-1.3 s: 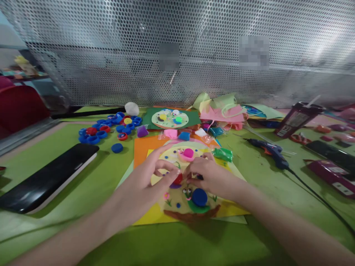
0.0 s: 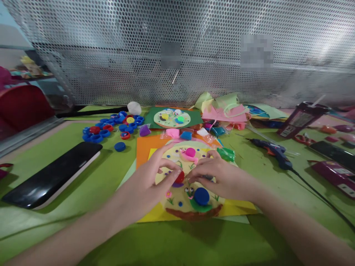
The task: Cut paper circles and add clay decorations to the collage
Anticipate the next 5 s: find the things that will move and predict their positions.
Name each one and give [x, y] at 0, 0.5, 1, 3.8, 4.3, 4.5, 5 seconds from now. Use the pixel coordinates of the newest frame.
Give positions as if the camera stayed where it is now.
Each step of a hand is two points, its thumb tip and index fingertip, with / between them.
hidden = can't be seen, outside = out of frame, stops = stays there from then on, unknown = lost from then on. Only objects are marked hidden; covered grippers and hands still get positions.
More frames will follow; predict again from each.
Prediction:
left hand: [180, 166]/[176, 153] [181, 167]/[175, 145] [180, 167]/[173, 145] unknown
right hand: [200, 179]/[189, 186] [200, 182]/[190, 188] [199, 178]/[188, 182] [200, 179]/[183, 176] [202, 174]/[186, 170] [221, 144]/[213, 139] [223, 155]/[220, 149]

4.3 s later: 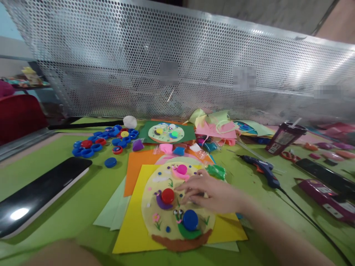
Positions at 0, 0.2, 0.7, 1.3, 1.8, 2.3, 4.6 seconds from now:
small bag of green clay: [216, 171] [216, 171] [215, 170] [219, 160] stops
right hand: [192, 195]/[176, 190] [212, 162]/[205, 157] [215, 173]/[212, 166] [219, 167]/[216, 158] [214, 181]/[218, 185] [205, 175]/[207, 177] [177, 206]/[191, 212]

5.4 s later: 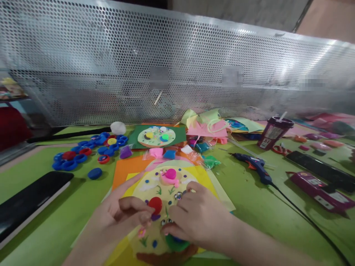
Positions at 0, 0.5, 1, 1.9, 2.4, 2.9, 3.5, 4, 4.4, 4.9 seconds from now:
left hand: [152, 206]/[138, 175] [161, 208]/[152, 174] [156, 235]/[153, 188] [159, 242]/[169, 212] unknown
right hand: [160, 225]/[176, 219] [155, 231]/[177, 220] [161, 220]/[179, 218] [163, 216]/[179, 221] [163, 212]/[178, 215] [158, 219]/[175, 221] [161, 211]/[179, 208] [165, 207]/[176, 210] [167, 201]/[179, 204] [165, 203]/[176, 206]

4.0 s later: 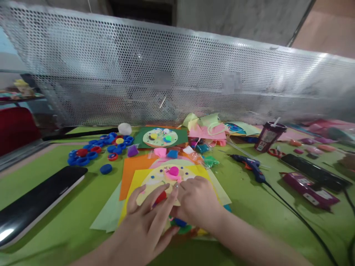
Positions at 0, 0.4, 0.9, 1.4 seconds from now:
left hand: [173, 220]/[177, 192] [172, 219]/[177, 195] [170, 220]/[173, 193] [167, 222]/[168, 190]

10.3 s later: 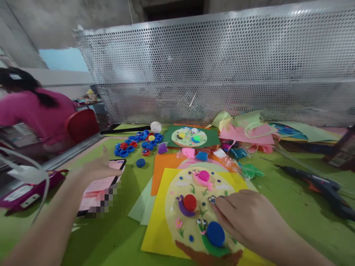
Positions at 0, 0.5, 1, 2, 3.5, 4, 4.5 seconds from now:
right hand: [214, 205]/[224, 216] [215, 204]/[225, 217] [217, 200]/[220, 207] [208, 216]/[223, 211] [200, 215]/[219, 217] [204, 210]/[216, 212] [206, 207]/[223, 214]

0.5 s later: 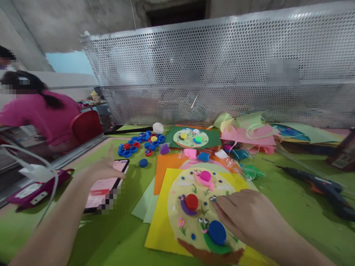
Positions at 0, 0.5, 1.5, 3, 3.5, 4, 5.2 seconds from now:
right hand: [216, 203]/[225, 216] [217, 199]/[221, 207] [209, 214]/[223, 210] [201, 214]/[220, 216] [206, 210]/[217, 212] [207, 206]/[224, 213] [209, 208]/[226, 210]

